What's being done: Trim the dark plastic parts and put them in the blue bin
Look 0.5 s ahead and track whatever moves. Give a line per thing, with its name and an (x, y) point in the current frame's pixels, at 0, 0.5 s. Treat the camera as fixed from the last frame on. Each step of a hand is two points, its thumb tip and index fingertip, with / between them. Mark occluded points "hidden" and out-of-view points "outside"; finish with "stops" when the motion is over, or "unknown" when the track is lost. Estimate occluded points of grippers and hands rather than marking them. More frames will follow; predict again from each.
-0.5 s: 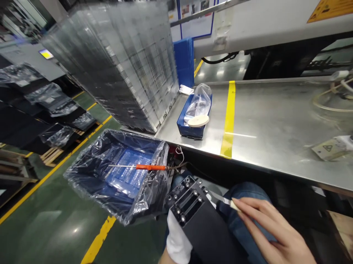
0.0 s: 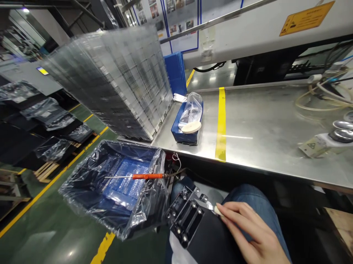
right hand: (226, 217)/(217, 209) (234, 212)/(223, 205)

